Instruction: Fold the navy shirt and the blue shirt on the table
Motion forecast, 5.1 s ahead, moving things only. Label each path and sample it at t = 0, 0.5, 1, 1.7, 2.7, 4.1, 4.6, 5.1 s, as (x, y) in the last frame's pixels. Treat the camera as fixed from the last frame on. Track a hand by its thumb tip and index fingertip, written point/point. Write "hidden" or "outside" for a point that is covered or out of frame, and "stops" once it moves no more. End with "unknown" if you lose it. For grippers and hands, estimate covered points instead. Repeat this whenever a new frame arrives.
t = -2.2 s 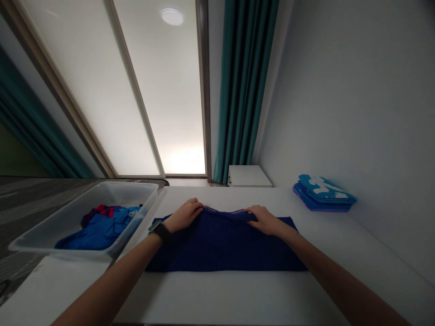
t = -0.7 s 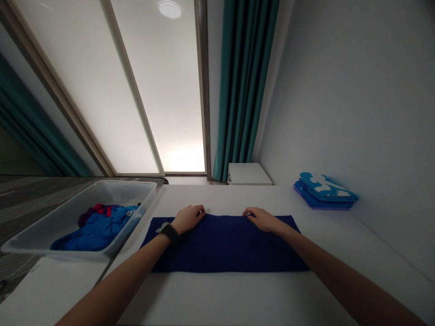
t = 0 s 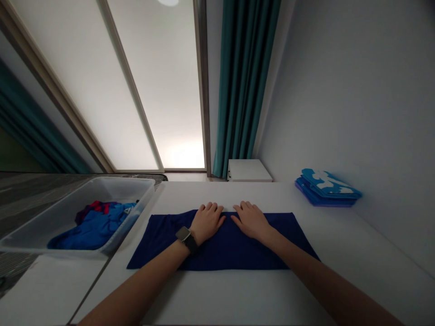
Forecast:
left hand: (225, 217)/(224, 212) (232, 226)/(228, 212) (229, 223)/(229, 210) (221, 217)/(215, 216) (189, 212)/(186, 216) (171, 210)/(168, 216) (168, 214)/(168, 210) (168, 213)/(167, 216)
right hand: (232, 216)/(234, 210) (234, 216)/(235, 213) (238, 213)/(238, 208) (247, 222)/(243, 222) (265, 210)/(264, 214) (286, 210)/(277, 212) (270, 217)/(267, 209) (263, 224)/(262, 211)

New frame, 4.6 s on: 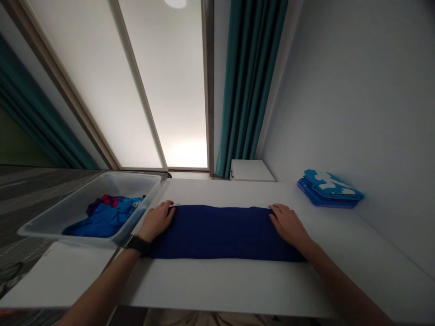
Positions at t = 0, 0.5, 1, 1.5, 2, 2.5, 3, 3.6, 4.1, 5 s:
left hand: (173, 208)/(173, 205) (173, 208)/(172, 211) (173, 207)/(172, 210) (173, 207)/(171, 209) (173, 207)/(172, 209) (173, 207)/(172, 209) (173, 208)/(171, 209) (172, 207)/(173, 210) (171, 206)/(172, 210) (154, 240)/(157, 231)
right hand: (272, 215)/(268, 208) (264, 221)/(263, 209) (293, 210)/(291, 214) (288, 209)/(289, 212) (291, 209)/(286, 209) (272, 220)/(276, 208) (264, 219)/(268, 206) (218, 222)/(219, 207) (197, 216)/(193, 205) (167, 209)/(171, 210)

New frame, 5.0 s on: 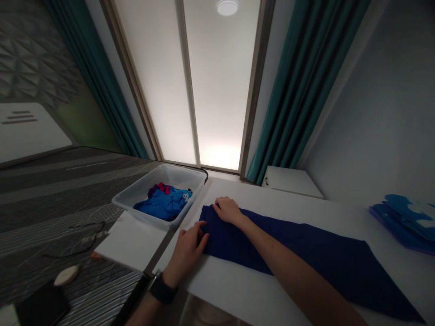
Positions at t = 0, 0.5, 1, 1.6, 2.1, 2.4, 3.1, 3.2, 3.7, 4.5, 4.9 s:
navy shirt: (279, 251) (279, 248) (273, 246) (272, 244) (277, 245) (277, 243) stops
left hand: (205, 233)/(207, 225) (204, 233)/(209, 230) (241, 234)/(243, 216) (241, 229)/(240, 213) (278, 233)/(277, 217) (280, 233)/(275, 216) (245, 219)/(242, 207) (239, 218)/(237, 206) (236, 217)/(235, 205) (246, 219)/(243, 205) (259, 232)/(256, 214)
right hand: (213, 205)/(215, 207) (219, 205)/(217, 199) (284, 230)/(283, 216) (293, 231)/(294, 218) (288, 236)/(287, 219) (298, 235)/(302, 221) (312, 237)/(316, 224) (315, 238)/(318, 225) (329, 243)/(332, 230) (316, 234)/(318, 221) (293, 237)/(295, 222)

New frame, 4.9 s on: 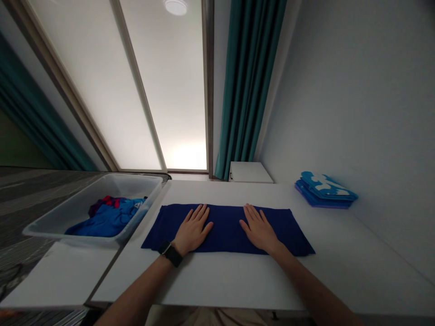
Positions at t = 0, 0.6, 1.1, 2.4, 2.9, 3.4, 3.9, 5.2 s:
left hand: (213, 224)/(211, 209) (191, 223)/(191, 209) (201, 228)/(207, 212) (216, 248)/(227, 232) (234, 257)/(235, 236) (226, 252)/(235, 234) (241, 241)/(239, 225) (214, 187)/(217, 186)
right hand: (240, 221)/(244, 207) (263, 221)/(266, 209) (260, 216)/(265, 205) (241, 207)/(249, 200) (234, 203)/(236, 194) (230, 204)/(236, 195) (223, 199)/(223, 190) (225, 204)/(224, 196)

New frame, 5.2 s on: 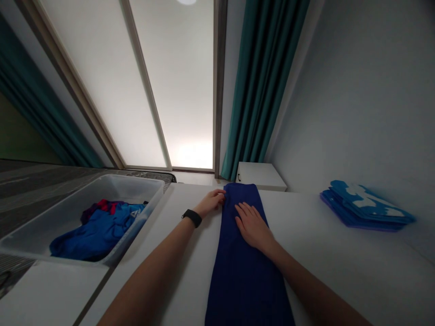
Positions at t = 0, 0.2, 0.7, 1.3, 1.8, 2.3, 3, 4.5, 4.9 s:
right hand: (237, 218)/(235, 207) (238, 218)/(235, 206) (238, 218)/(235, 206) (238, 219)/(235, 206) (238, 218)/(235, 206) (237, 219)/(234, 207) (236, 219)/(234, 206) (227, 236)/(222, 216) unknown

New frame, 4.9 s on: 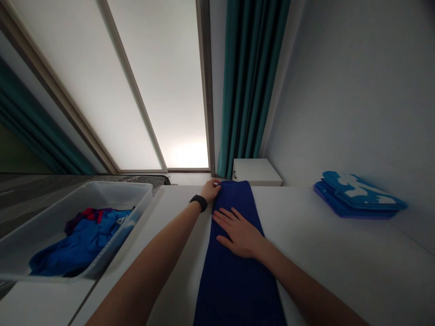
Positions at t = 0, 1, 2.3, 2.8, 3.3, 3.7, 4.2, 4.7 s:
navy shirt: (236, 244) (236, 247) (237, 253) (238, 250) (238, 249) (238, 249) (237, 259) (238, 268)
left hand: (220, 187)/(221, 184) (219, 200)/(223, 190) (219, 243)/(220, 230) (214, 234)/(218, 227) (211, 231)/(216, 224) (213, 236)/(216, 234) (214, 241)/(207, 255) (210, 260)/(210, 238)

